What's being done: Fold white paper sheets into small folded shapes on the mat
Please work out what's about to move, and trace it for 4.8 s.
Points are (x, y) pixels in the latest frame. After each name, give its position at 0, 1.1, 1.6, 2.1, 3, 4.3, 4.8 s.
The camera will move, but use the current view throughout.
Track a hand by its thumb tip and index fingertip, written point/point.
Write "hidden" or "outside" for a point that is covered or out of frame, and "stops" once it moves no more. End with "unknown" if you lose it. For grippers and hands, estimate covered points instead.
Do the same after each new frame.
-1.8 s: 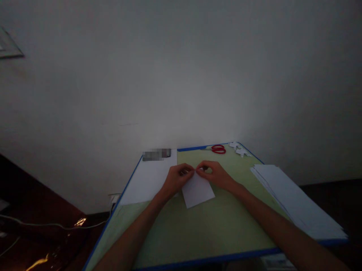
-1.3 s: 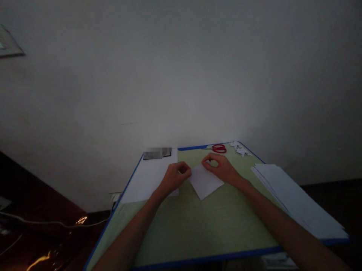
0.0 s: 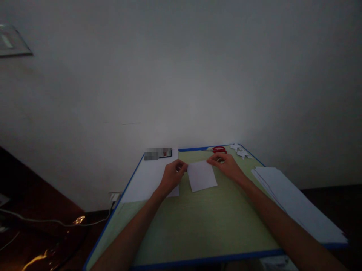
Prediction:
folded white paper sheet: (201, 176) (199, 174) (200, 171) (199, 173) (198, 174) (203, 168) (201, 168)
left hand: (187, 165)/(186, 169) (186, 163)/(185, 167) (187, 162)/(187, 167) (187, 164)/(186, 166) (186, 163)/(186, 166) (199, 183)/(191, 159) (193, 163)/(190, 160)
right hand: (207, 160)/(208, 162) (209, 159)/(208, 162) (209, 157)/(209, 161) (208, 159)/(207, 161) (206, 162)/(205, 161) (211, 156)/(208, 154) (213, 150)/(206, 155)

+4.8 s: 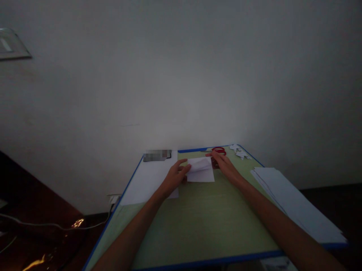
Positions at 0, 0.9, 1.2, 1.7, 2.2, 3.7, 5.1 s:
folded white paper sheet: (200, 169) (201, 162) (200, 163) (201, 173) (202, 180) (198, 170) (197, 178)
left hand: (192, 165)/(189, 161) (193, 168)/(191, 167) (192, 169)/(189, 166) (194, 169)/(191, 165) (197, 172)/(196, 168) (185, 158)/(193, 167) (193, 166)/(193, 166)
right hand: (212, 151)/(205, 156) (206, 160)/(207, 162) (207, 158)/(205, 158) (206, 164)/(203, 158) (200, 168)/(199, 166) (204, 168)/(195, 163) (199, 171)/(197, 164)

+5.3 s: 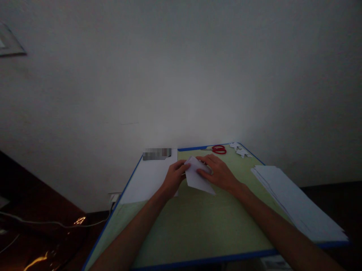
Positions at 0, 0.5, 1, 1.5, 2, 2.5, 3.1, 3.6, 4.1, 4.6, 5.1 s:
folded white paper sheet: (197, 177) (200, 172) (200, 174) (201, 177) (203, 177) (205, 178) (206, 179) (204, 177) (204, 176) (204, 174) (200, 172)
right hand: (198, 170)/(196, 160) (200, 172)/(194, 164) (200, 170)/(197, 162) (202, 175)/(195, 157) (200, 171)/(198, 162) (201, 168)/(201, 163) (201, 163)/(201, 162) (202, 165)/(199, 162) (203, 166)/(199, 164) (207, 159)/(199, 155) (200, 166)/(198, 163)

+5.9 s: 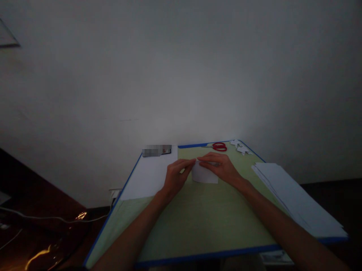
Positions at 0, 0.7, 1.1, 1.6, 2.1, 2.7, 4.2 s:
folded white paper sheet: (203, 173) (201, 170) (199, 168) (198, 164) (198, 164) (196, 156) (197, 156)
left hand: (193, 165)/(197, 162) (193, 163)/(195, 164) (192, 163)/(194, 164) (192, 163)/(194, 163) (192, 163)/(195, 164) (186, 154)/(183, 151) (193, 161)/(196, 157)
right hand: (200, 164)/(196, 159) (200, 163)/(201, 162) (199, 164)/(201, 163) (200, 163)/(201, 164) (200, 163)/(203, 164) (204, 161)/(202, 162) (200, 163)/(200, 158)

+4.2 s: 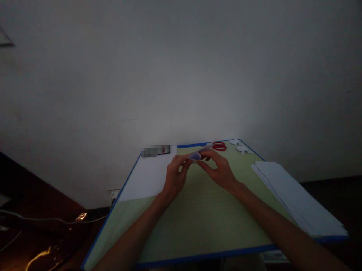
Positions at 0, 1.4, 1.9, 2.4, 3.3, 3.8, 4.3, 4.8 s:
folded white paper sheet: (196, 155) (199, 157) (199, 157) (197, 158) (197, 161) (198, 158) (198, 159) (198, 165)
left hand: (191, 161)/(195, 156) (194, 162)/(197, 158) (195, 164)/(198, 159) (195, 164)/(195, 160) (195, 164)/(195, 162) (195, 164)/(196, 162) (196, 165)/(197, 163) (196, 167)/(198, 165)

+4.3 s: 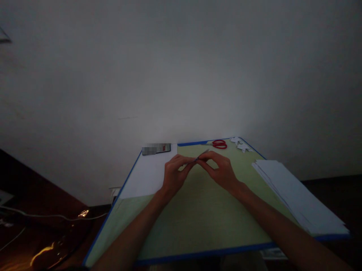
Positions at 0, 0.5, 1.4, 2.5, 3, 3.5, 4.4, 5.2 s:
folded white paper sheet: (199, 157) (198, 163) (196, 162) (196, 163) (198, 165) (199, 169) (203, 171) (200, 177)
left hand: (197, 163)/(197, 161) (196, 165)/(199, 163) (197, 165)/(198, 160) (192, 159)/(190, 159) (193, 160)/(191, 161) (196, 163)/(194, 164) (200, 165)/(198, 162) (202, 167)/(200, 168)

